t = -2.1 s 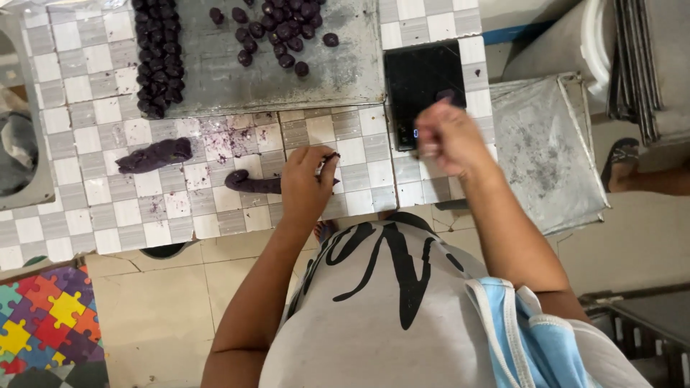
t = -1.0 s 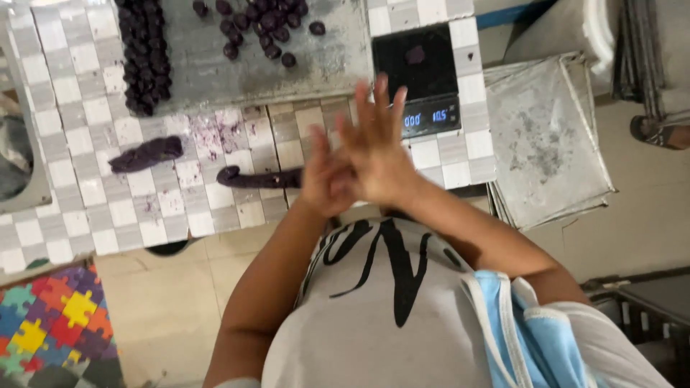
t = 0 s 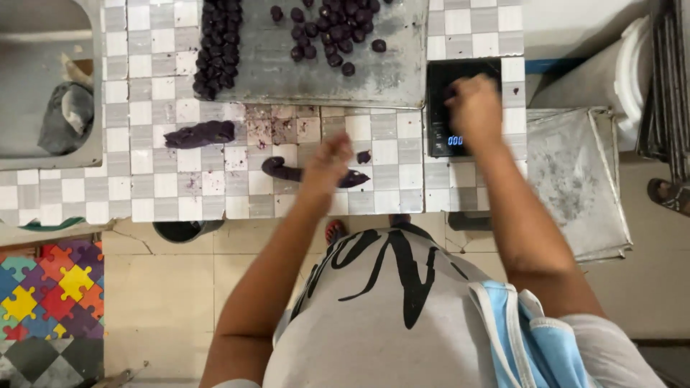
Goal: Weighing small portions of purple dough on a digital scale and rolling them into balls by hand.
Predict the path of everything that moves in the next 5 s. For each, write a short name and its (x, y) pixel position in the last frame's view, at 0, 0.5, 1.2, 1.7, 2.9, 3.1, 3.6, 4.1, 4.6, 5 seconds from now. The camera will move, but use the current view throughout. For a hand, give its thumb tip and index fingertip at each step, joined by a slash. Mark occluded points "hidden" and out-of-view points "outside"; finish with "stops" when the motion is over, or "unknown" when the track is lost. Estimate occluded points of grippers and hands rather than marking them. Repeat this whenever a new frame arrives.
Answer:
small purple dough portion: (452, 95) (371, 167) (468, 91) (468, 91) (449, 133) (397, 152) (264, 64) stops
small purple dough portion: (363, 157) (363, 157) (370, 151) (374, 146) (445, 83) (445, 83) (438, 87) (358, 167) (465, 89) (396, 142)
left hand: (348, 156)/(347, 138) (383, 169)/(384, 174) (359, 161)/(353, 158) (367, 155)/(362, 146) (446, 91)/(492, 83) (380, 118)/(441, 99) (370, 187)/(362, 166) (355, 183)/(350, 168) (357, 177)/(352, 166) (391, 152)/(383, 148)
right hand: (452, 103)/(452, 89) (378, 181)/(375, 168) (365, 164)/(356, 153) (371, 150)/(363, 136) (451, 145)/(481, 70) (394, 155)/(384, 104) (431, 107)/(423, 87) (352, 177)/(347, 159) (458, 95)/(458, 75) (400, 135)/(388, 129)

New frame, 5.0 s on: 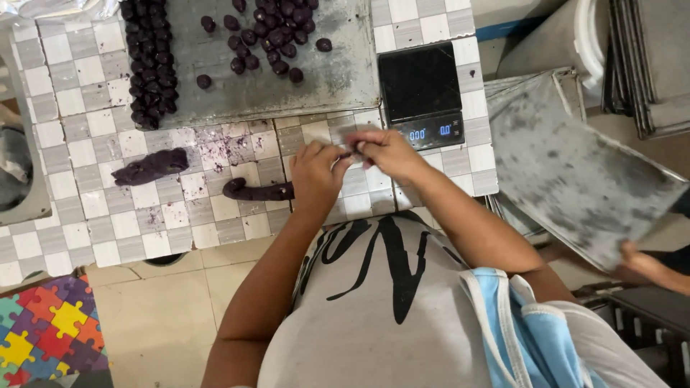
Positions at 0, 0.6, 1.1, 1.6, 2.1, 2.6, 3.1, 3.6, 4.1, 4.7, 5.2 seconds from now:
small purple dough portion: (356, 148) (417, 79) (417, 79) (417, 79) (417, 79) (415, 114) (359, 162) (197, 73) (186, 1) stops
small purple dough portion: hidden hidden (322, 166) (363, 126) (361, 136) (395, 126) (434, 116) (423, 113) (378, 152) (426, 81) (426, 81)
left hand: (353, 160)/(343, 156) (307, 196)/(300, 176) (316, 183)/(304, 168) (350, 172)/(334, 136) (359, 147)/(356, 140) (404, 86)/(409, 63) (328, 154)/(342, 111) (206, 113)/(214, 101) (388, 159)/(382, 153) (321, 180)/(309, 164) (311, 181)/(298, 168)
right hand: (357, 143)/(344, 137) (356, 130)/(354, 111) (308, 177)/(307, 165) (366, 134)/(358, 114) (374, 124)/(372, 98) (427, 128)/(420, 93) (318, 196)/(319, 146) (408, 123)/(406, 74) (382, 161)/(374, 144) (379, 124)/(366, 105) (302, 180)/(299, 172)

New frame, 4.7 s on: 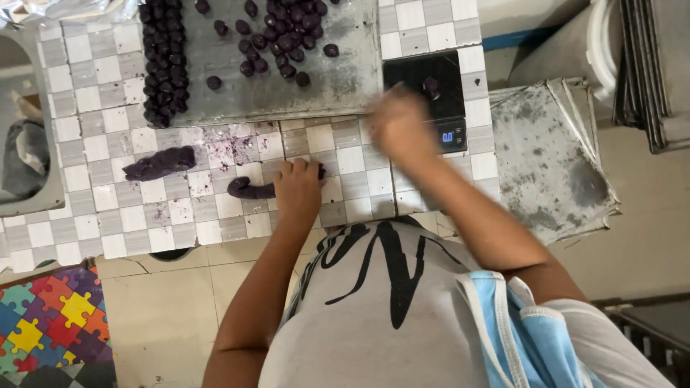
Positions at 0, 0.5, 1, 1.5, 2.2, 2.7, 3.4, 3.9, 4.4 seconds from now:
long thin purple dough log: (276, 190) (274, 189) (271, 190) (269, 190) (269, 190) (268, 190) (287, 174) stops
small purple dough portion: (430, 87) (430, 87) (418, 86) (404, 115) hidden hidden (341, 148) (351, 144) (399, 95)
small purple dough portion: hidden (316, 174) (403, 74) (406, 84) (406, 84) (392, 88) (427, 89) (427, 89) hidden
left hand: (323, 181)/(311, 165) (313, 182)/(301, 169) (318, 177)/(315, 168) (351, 162)/(348, 150) (330, 165)/(329, 160) (305, 177)/(306, 173) (339, 172)/(333, 167) (345, 159)/(342, 155) (333, 156)/(334, 148)
right hand: (380, 128)/(368, 109) (303, 180)/(301, 172) (400, 91)/(394, 81) (406, 126)/(407, 94) (376, 145)/(375, 133) (396, 104)/(384, 98) (342, 145)/(340, 137) (343, 154)/(344, 134) (392, 95)/(388, 74)

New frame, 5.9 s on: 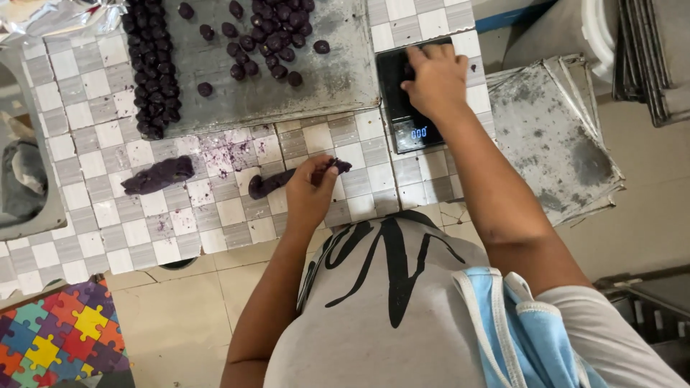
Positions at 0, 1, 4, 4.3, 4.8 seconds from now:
small purple dough portion: hidden (383, 130) (219, 59) stops
small purple dough portion: (411, 71) (432, 86) (309, 186) hidden hidden
left hand: (333, 170)/(330, 158) (334, 155)/(331, 151) (252, 131)/(313, 96) (260, 155)/(260, 111) (332, 174)/(324, 162)
right hand: (406, 83)/(412, 57) (376, 137)/(367, 129) (296, 220)/(279, 177) (322, 62)/outside (329, 176)/(324, 160)

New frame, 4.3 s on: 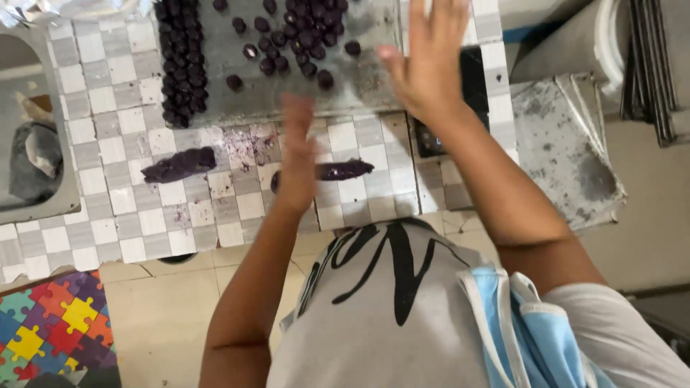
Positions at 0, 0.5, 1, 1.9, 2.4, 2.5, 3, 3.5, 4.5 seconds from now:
small purple dough portion: hidden (370, 158) (474, 78) (486, 64) (530, 75) stops
left hand: (302, 142)/(302, 98) (357, 168)/(350, 155) (356, 170)/(351, 156) (355, 171)/(356, 164) (393, 161)/(386, 149) (403, 160)/(398, 152) (398, 155)/(395, 150) (360, 159)/(361, 155) (380, 152)/(380, 154)
right hand: (369, 53)/outside (356, 169)/(352, 153) (450, 98)/(442, 77) (444, 77)/(435, 54) (424, 135)/(432, 104) (397, 165)/(398, 146) (413, 160)/(410, 149) (560, 54)/(532, 90) (376, 173)/(374, 144)

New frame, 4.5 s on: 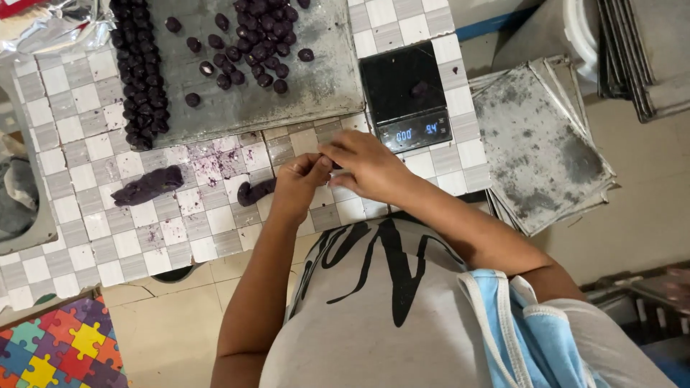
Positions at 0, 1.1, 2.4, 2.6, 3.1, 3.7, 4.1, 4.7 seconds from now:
small purple dough portion: (420, 88) (420, 88) (303, 206) (206, 138) hidden hidden hidden hidden
small purple dough portion: hidden (368, 92) (379, 72) (359, 102) (321, 157) (397, 79) stops
small purple dough portion: hidden hidden hidden hidden hidden hidden (304, 181) (321, 173)
left hand: (332, 161)/(333, 163) (312, 168)/(316, 160) (300, 183)/(289, 176) (161, 149)/(198, 121) (335, 161)/(328, 152) (312, 190)/(302, 173) (311, 188)/(302, 176) (303, 186)/(302, 179)
right hand: (328, 182)/(321, 154) (362, 103)/(364, 80) (328, 172)/(316, 169) (341, 62)/(364, 63) (331, 161)/(331, 152) (388, 111)/(392, 83) (315, 182)/(309, 173) (314, 181)/(313, 173)

